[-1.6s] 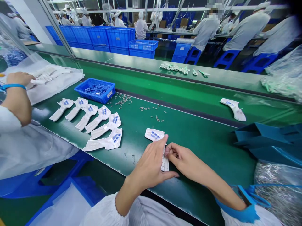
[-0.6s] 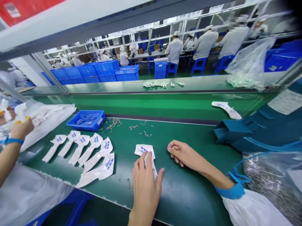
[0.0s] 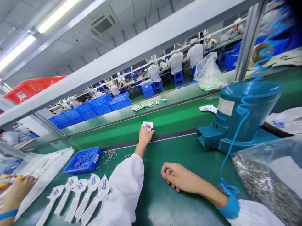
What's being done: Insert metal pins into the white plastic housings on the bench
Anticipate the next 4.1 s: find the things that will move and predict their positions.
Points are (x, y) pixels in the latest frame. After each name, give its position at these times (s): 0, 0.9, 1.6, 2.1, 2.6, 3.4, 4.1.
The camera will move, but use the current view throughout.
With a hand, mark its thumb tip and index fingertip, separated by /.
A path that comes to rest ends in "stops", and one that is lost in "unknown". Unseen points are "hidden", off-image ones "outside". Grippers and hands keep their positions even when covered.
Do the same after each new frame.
white plastic housing: (148, 127) (163, 149) stops
white plastic housing: (102, 217) (110, 210) (158, 200) (163, 199) (163, 199) (160, 202) (161, 202)
white plastic housing: (99, 196) (104, 191) (130, 188) stops
white plastic housing: (88, 195) (88, 195) (99, 194) stops
left hand: (154, 130)/(151, 127) (103, 210)/(100, 198) outside/(151, 206) outside/(154, 188) (160, 209)/outside (156, 206)/(159, 203) outside/(160, 183)
right hand: (163, 178)/(163, 179) (146, 164)/(141, 161) (165, 161)/(165, 162) (170, 162)/(169, 162) (170, 164)/(171, 164) (169, 184)/(174, 192) (169, 202)/(175, 210)

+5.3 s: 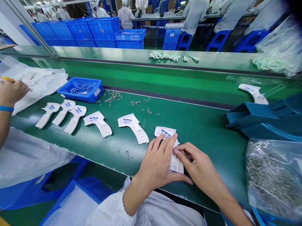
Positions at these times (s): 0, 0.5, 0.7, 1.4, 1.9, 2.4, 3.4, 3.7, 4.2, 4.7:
left hand: (195, 183)/(179, 136) (195, 180)/(178, 136) (195, 180)/(178, 136) (193, 180)/(175, 136) (192, 178)/(175, 136) (194, 183)/(175, 136) (193, 180)/(176, 136) (192, 176)/(176, 136) (188, 172)/(175, 137) unknown
right hand: (176, 150)/(174, 155) (175, 151)/(173, 153) (175, 151)/(174, 149) (169, 120)/(164, 117) (168, 117)/(166, 119) (176, 152)/(176, 157) (177, 151)/(177, 155) (179, 156)/(177, 160) (181, 160)/(180, 163) (176, 153)/(177, 159)

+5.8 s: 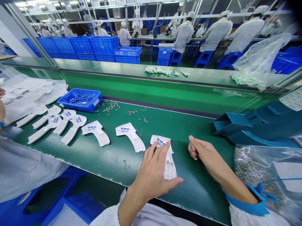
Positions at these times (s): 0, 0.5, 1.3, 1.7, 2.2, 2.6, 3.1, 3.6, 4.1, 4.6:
white plastic housing: (167, 156) (171, 144) (179, 151) (181, 151) (207, 124) (188, 78) (199, 86) stops
white plastic housing: (132, 135) (132, 135) (132, 135) (132, 135) (132, 135) (132, 135) (132, 135) (140, 143) (145, 151) (145, 151)
small metal pin: hidden hidden hidden hidden hidden hidden hidden hidden (167, 133) (171, 127)
left hand: (182, 184)/(171, 144) (169, 151)/(168, 135) (159, 137)/(162, 138) (156, 134)/(169, 141) (164, 111)/(182, 126) (191, 82)/(186, 89) (183, 102)/(181, 97) (154, 162)/(147, 140) (169, 135)/(169, 129) (170, 125)/(173, 125)
right hand: (188, 136)/(193, 152) (188, 137)/(190, 152) (188, 139)/(189, 154) (186, 140)/(188, 153) (187, 139)/(189, 154) (189, 134)/(190, 149) (182, 133)/(176, 134) (152, 123)/(151, 124) (167, 131)/(167, 125) (173, 128)/(174, 121)

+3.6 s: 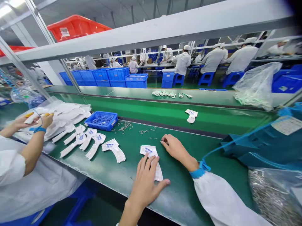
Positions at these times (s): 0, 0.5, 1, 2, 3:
white plastic housing: (153, 159) (158, 167) stops
small metal pin: hidden (177, 151) (180, 146) (180, 145) (182, 141)
left hand: (167, 179)/(159, 158) (179, 153)/(179, 148) (179, 144)/(182, 144) (178, 144)/(179, 146) (181, 140)/(182, 140)
right hand: (163, 141)/(162, 142) (177, 149)/(176, 144) (182, 146)/(182, 141) (184, 147)/(186, 140) (181, 142)/(179, 145)

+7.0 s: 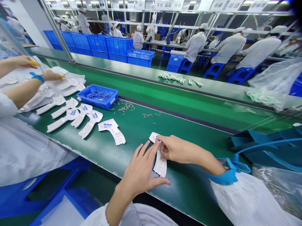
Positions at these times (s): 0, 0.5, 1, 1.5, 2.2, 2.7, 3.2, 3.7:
left hand: (172, 187)/(161, 143) (173, 187)/(160, 142) (173, 186)/(160, 142) (169, 181)/(158, 144) (179, 177)/(170, 140) (180, 182)/(170, 141) (179, 185)/(168, 140) (180, 186)/(163, 137)
right hand: (165, 153)/(162, 150) (164, 156)/(159, 148) (164, 157)/(159, 147) (154, 125)/(152, 122) (169, 131)/(167, 129) (173, 138)/(169, 140) (166, 159)/(166, 152) (164, 159)/(160, 152)

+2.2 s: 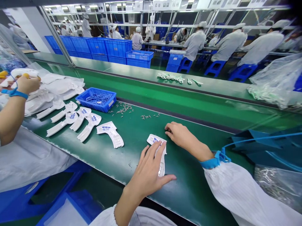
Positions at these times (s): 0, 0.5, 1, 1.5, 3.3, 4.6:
white plastic housing: (160, 153) (162, 153) (161, 154) (161, 155) (160, 155) (179, 138)
left hand: (178, 179)/(168, 142) (179, 184)/(168, 143) (178, 187)/(165, 142) (179, 188)/(160, 139) (177, 190)/(161, 139) (172, 138)/(175, 121)
right hand: (168, 132)/(166, 130) (171, 140)/(168, 142) (164, 161)/(165, 154) (163, 161)/(158, 154) (166, 160)/(167, 161) (202, 133)/(200, 135)

